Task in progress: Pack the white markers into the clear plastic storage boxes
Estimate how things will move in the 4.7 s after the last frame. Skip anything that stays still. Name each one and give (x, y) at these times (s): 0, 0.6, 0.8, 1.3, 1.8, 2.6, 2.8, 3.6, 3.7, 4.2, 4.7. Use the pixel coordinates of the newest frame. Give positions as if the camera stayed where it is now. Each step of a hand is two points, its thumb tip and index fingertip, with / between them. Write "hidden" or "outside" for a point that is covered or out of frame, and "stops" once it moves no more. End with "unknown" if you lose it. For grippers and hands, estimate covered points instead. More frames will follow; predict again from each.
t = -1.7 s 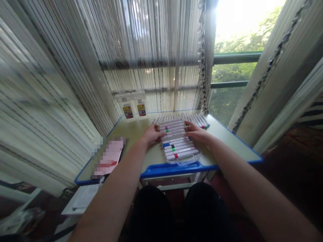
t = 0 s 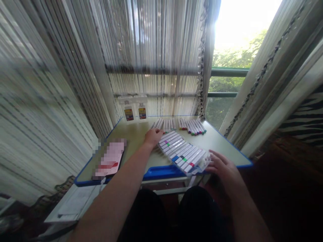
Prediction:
clear flat marker case with handle: (183, 153) (176, 145) (176, 145) (177, 144) (176, 137) (176, 136) (176, 135) (176, 145) stops
left hand: (163, 130)/(162, 134) (163, 126)/(162, 122) (163, 126)/(162, 123) (165, 126)/(164, 125) (166, 126)/(166, 125) (174, 139)/(164, 118) (174, 134)/(168, 125) (161, 151)/(169, 143) (162, 149)/(169, 141) (169, 152)/(170, 141) (169, 155)/(169, 143)
right hand: (209, 154)/(208, 151) (202, 148)/(200, 144) (200, 146)/(198, 146) (200, 149)/(199, 150) (197, 137)/(196, 139) (193, 126)/(191, 127) (184, 129)/(185, 125) (184, 156)/(183, 145) (185, 155)/(183, 143) (186, 148)/(184, 137) (187, 149)/(186, 141)

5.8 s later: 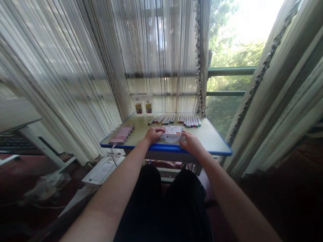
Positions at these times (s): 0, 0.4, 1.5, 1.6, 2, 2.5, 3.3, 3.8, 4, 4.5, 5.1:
left hand: (162, 133)/(166, 132) (164, 138)/(167, 133) (163, 143)/(167, 132) (163, 142)/(167, 132) (164, 141)/(167, 131) (164, 142)/(166, 132) (165, 139)/(166, 133) stops

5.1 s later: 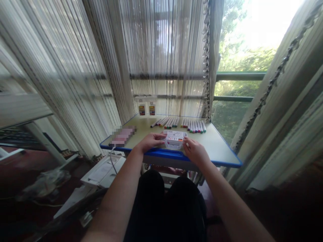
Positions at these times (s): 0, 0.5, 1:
right hand: (184, 144)/(182, 143) (183, 149)/(180, 139) (180, 157)/(182, 143)

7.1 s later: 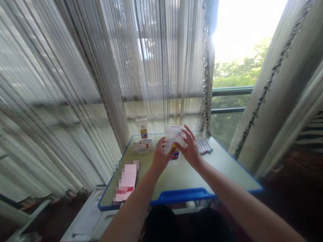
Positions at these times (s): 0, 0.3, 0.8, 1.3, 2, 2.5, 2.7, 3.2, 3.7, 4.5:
tall clear plastic box with label: (174, 142) (185, 143) (185, 144) (186, 144) (193, 147) (183, 150) (186, 153) (194, 139) (192, 139) (192, 137)
white marker with red cap: hidden hidden hidden hidden hidden hidden hidden hidden (173, 145) (179, 148)
left hand: (176, 149)/(168, 139) (187, 149)/(178, 139) (185, 151)/(178, 139) (187, 152)/(180, 141) (181, 148)/(181, 138) (166, 138)/(168, 138) (175, 140)/(176, 143) (174, 148)/(173, 144) (177, 156)/(177, 151) (172, 147)/(173, 144)
right hand: (176, 144)/(179, 132) (190, 142)/(193, 138) (192, 143)/(192, 137) (192, 147)/(194, 145) (194, 154)/(191, 140) (191, 157)/(186, 147) (193, 162)/(185, 153) (191, 151)/(195, 139) (189, 151)/(193, 139) (192, 147)/(193, 135)

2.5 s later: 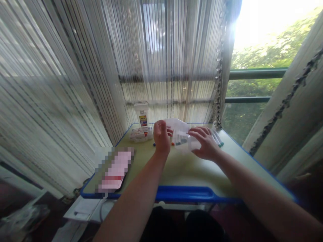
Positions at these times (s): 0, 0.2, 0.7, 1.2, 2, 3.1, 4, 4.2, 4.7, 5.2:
tall clear plastic box with label: (183, 136) (186, 140) (197, 126) stops
white marker with red cap: hidden hidden hidden (172, 133) (177, 133) (183, 132) (193, 132) stops
white marker with green cap: hidden hidden hidden (180, 136) (180, 136) (180, 136) (180, 136) (180, 134) (176, 134) (183, 124)
left hand: (162, 120)/(166, 121) (174, 123)/(176, 129) (173, 135)/(172, 132) (177, 145)/(177, 140) (169, 130)/(170, 127) (175, 133)/(174, 128) (180, 144)/(182, 143) (181, 146)/(180, 146) (172, 142)/(174, 143) (168, 130)/(171, 125)
right hand: (193, 146)/(186, 134) (194, 152)/(185, 140) (192, 140)/(200, 125) (191, 140)/(196, 125) (194, 136)/(197, 122) (197, 135)/(195, 123) (196, 135)/(198, 121) (196, 134)/(200, 120) (195, 135)/(198, 122) (198, 135)/(196, 122)

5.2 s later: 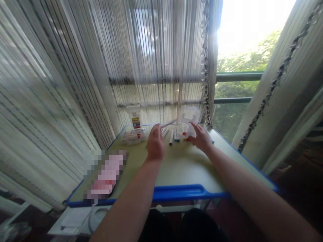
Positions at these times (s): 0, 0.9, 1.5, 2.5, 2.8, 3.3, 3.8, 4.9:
white marker with green cap: (169, 124) (185, 128) (185, 132) (183, 131) (182, 132) (185, 129) (184, 130) (183, 135)
white marker with dark cap: (171, 137) hidden hidden (172, 134) (170, 139) (173, 126) (178, 131) (176, 135)
left hand: (160, 132)/(163, 127) (175, 138)/(178, 128) (181, 140)/(181, 132) (172, 146)/(176, 145) (169, 146)/(166, 145) (169, 135)/(166, 131) (172, 138)/(171, 136) (178, 139)/(176, 135)

